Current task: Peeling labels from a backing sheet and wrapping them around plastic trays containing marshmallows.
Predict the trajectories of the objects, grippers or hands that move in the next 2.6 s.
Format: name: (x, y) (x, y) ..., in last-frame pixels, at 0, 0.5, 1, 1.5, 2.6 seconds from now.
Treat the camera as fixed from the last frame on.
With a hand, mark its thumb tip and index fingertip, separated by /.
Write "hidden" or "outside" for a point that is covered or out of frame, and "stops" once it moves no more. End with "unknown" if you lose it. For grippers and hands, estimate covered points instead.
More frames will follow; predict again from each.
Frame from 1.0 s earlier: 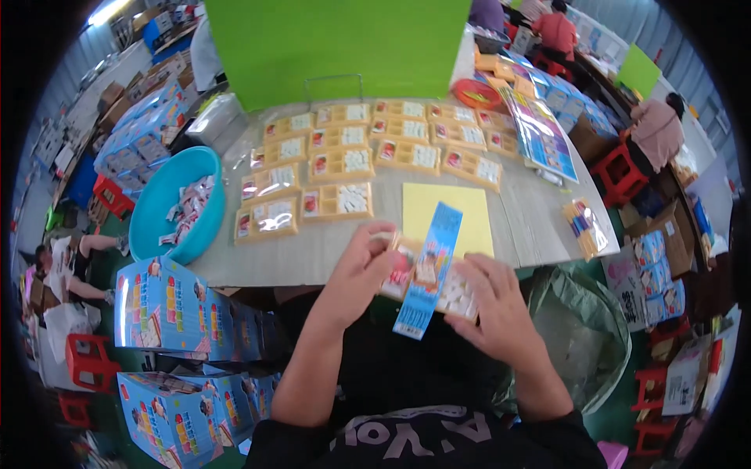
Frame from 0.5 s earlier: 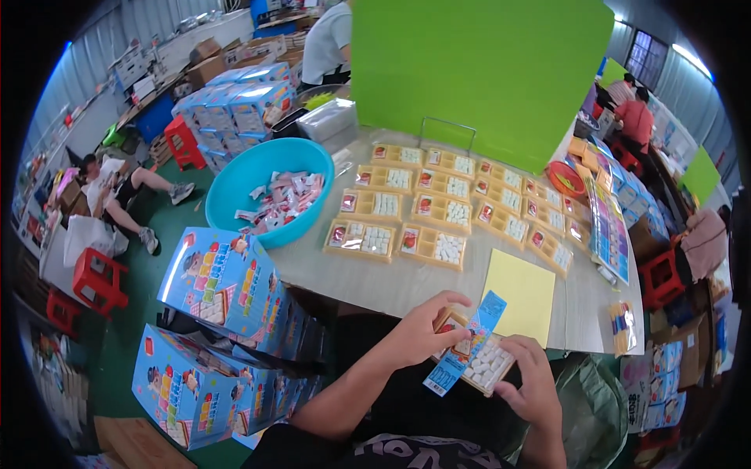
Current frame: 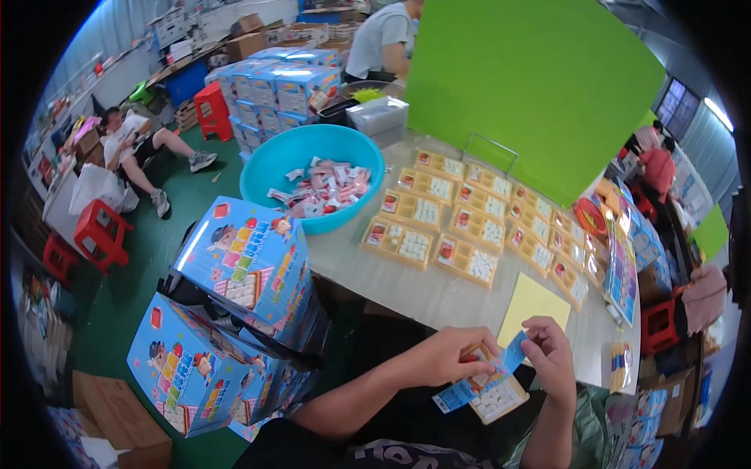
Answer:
yellow plastic marshmallow tray: (489, 385) (490, 387) (478, 383) (480, 393) (463, 359)
blue label strip: (481, 376) (476, 383) (466, 379) (469, 389) (443, 358)
left hand: (490, 371)/(493, 355) (487, 380)/(486, 358) (477, 373)/(473, 353) (470, 386)/(469, 367) (443, 332)/(439, 317)
right hand: (521, 347)/(524, 327) (486, 356)/(483, 347) (480, 360)/(465, 354) (468, 374)/(466, 377) (451, 412)/(442, 379)

